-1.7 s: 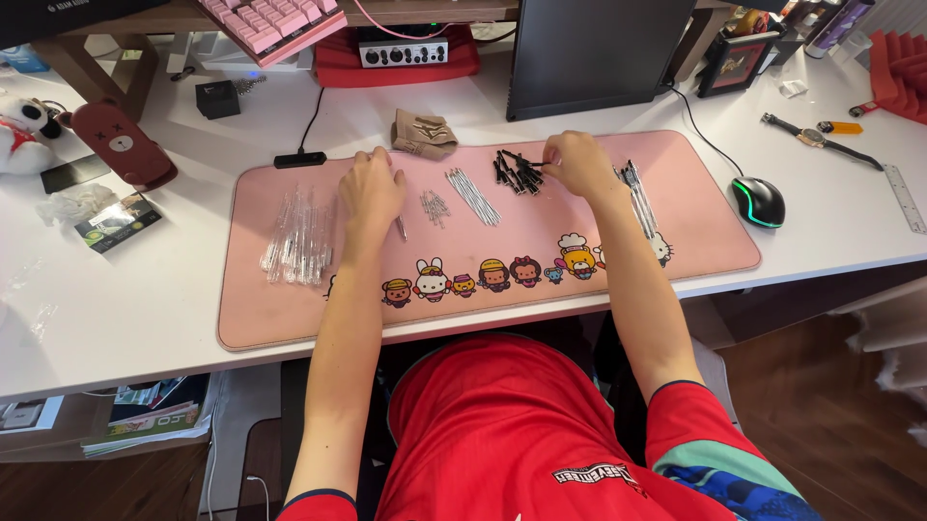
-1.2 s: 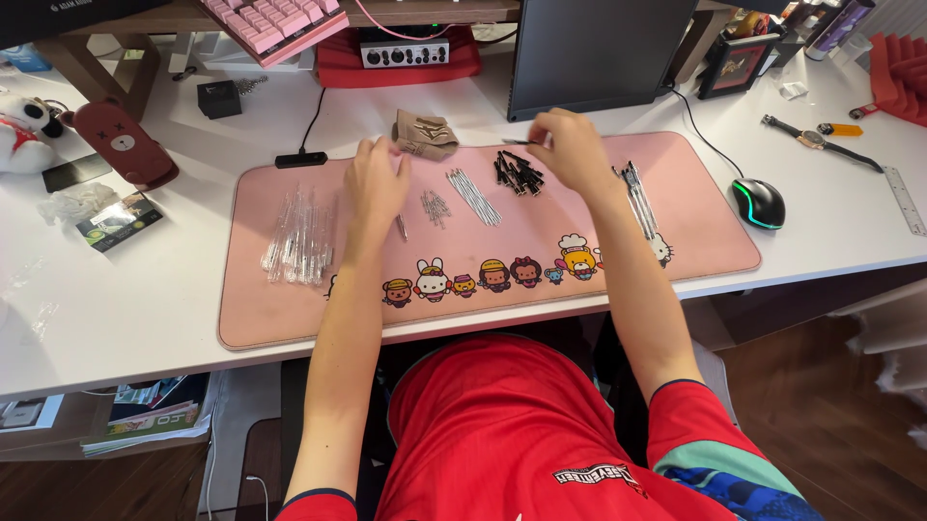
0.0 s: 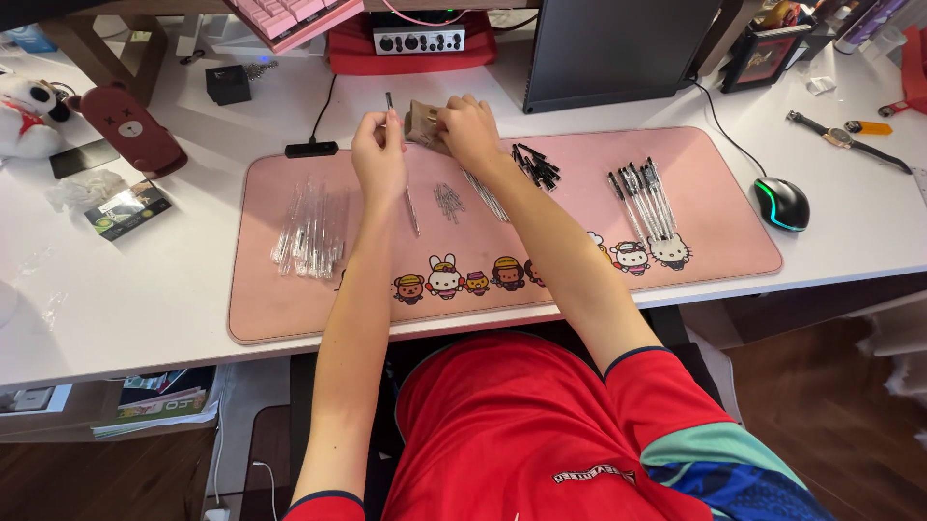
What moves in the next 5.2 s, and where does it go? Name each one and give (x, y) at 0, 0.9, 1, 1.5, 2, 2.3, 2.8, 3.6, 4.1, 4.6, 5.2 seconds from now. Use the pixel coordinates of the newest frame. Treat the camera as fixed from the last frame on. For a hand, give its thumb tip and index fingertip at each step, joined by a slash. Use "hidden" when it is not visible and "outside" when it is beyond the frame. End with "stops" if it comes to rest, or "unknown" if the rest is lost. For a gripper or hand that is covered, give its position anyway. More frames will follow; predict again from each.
brown stained cloth: (424, 124) (440, 111) (439, 111) (447, 112) (454, 113) stops
small black pen plunger: (390, 104) (421, 121) (424, 123) (441, 131) (446, 127) (447, 131) (453, 121) (453, 127) (450, 126) (437, 124) hidden
left hand: (390, 114)/(401, 130) (432, 132)/(430, 136) (431, 133)/(431, 138) (452, 139)/(438, 137) (451, 136)/(446, 139) (445, 127)/(442, 135) (446, 125)/(445, 138) (447, 129)/(443, 134) (449, 132)/(442, 133) (441, 125)/(437, 123) (450, 129)/(439, 124)
right hand: (443, 130)/(443, 130) (446, 143)/(446, 136) (445, 143)/(441, 139) (453, 125)/(446, 126) (461, 114)/(456, 122) (460, 121)/(459, 132) (468, 112)/(461, 121) (466, 117)/(460, 126) (464, 121)/(460, 130) (458, 127)/(459, 133) (459, 122)/(456, 123)

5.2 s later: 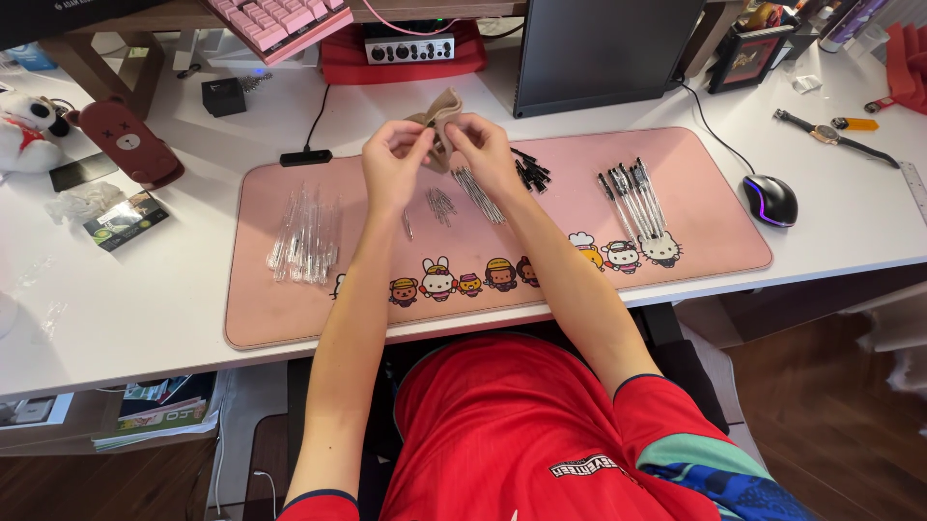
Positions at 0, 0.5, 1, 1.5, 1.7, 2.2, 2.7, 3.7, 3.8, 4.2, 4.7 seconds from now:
left hand: (435, 131)/(425, 126) (436, 130)/(425, 138) (435, 135)/(441, 163) (427, 128)/(441, 158) (432, 135)/(440, 161) (426, 127)/(439, 152) (434, 139)/(432, 146) (438, 144)/(428, 142) (433, 133)/(433, 143) (429, 135)/(435, 154) (436, 141)/(428, 148)

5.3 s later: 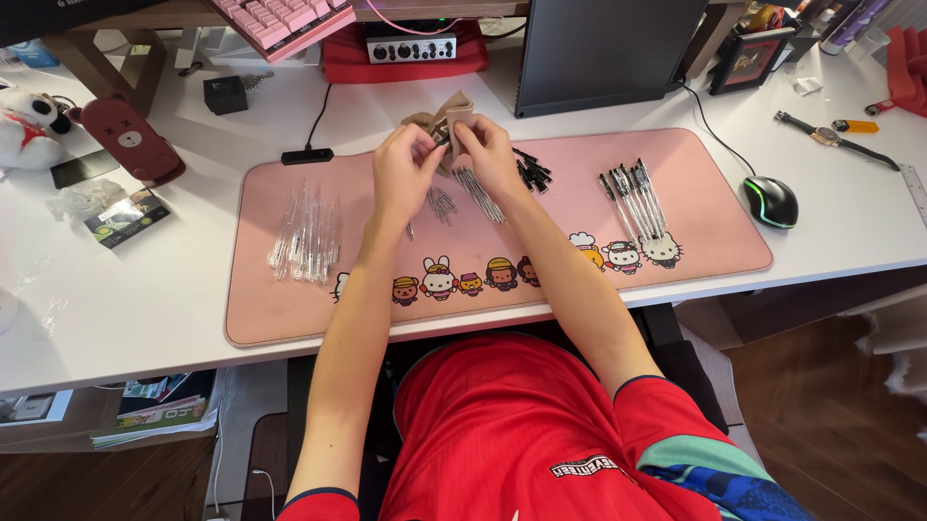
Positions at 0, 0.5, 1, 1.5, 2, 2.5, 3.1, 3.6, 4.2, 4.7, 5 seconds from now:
left hand: (443, 146)/(431, 148) (433, 136)/(441, 156) (438, 141)/(435, 148) (429, 131)/(439, 155) (437, 139)/(434, 148) (435, 136)/(439, 150) (434, 135)/(435, 139) (430, 127)/(424, 124) (428, 126)/(430, 135) (448, 137)/(435, 142) (445, 135)/(429, 138)
right hand: (452, 123)/(446, 129) (455, 122)/(446, 129) (455, 124)/(445, 128) (456, 124)/(447, 131) (454, 124)/(444, 128) (453, 124)/(447, 132) (447, 128)/(449, 137) stops

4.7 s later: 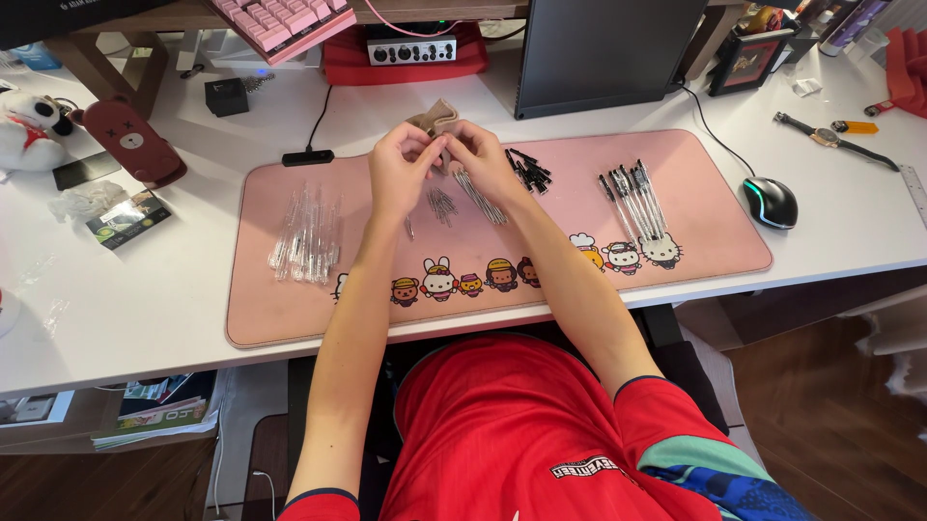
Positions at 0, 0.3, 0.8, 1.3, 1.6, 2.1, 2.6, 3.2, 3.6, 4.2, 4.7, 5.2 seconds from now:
small black pen plunger: hidden hidden (433, 129) (435, 128) (404, 108) (418, 116) (476, 107) (457, 120) (467, 121) (468, 127) (462, 132) hidden
clear pen barrel with refill: (408, 227) (408, 227) (408, 227) (408, 227) (408, 227) (408, 227) (408, 227) (405, 173) (429, 151) (445, 158) (443, 158) (434, 164)
left hand: (448, 139)/(435, 143) (445, 137)/(429, 140) (440, 142)/(439, 152) (433, 135)/(436, 148) (393, 120)/(406, 132) (408, 125)/(404, 125) (413, 145)/(394, 149) (406, 171)/(391, 172) (431, 140)/(433, 142) (445, 151)/(446, 149) (445, 151)/(446, 150) (439, 144)/(442, 145)
right hand: (443, 135)/(436, 141) (444, 136)/(436, 139) (451, 126)/(446, 136) (449, 125)/(453, 137) (450, 90)/(452, 94) (423, 118)/(408, 125) (471, 111)/(464, 120) (474, 113)/(469, 115) (484, 107)/(478, 99) (479, 108)/(479, 105) (469, 113)/(470, 111) (447, 127)/(446, 125)

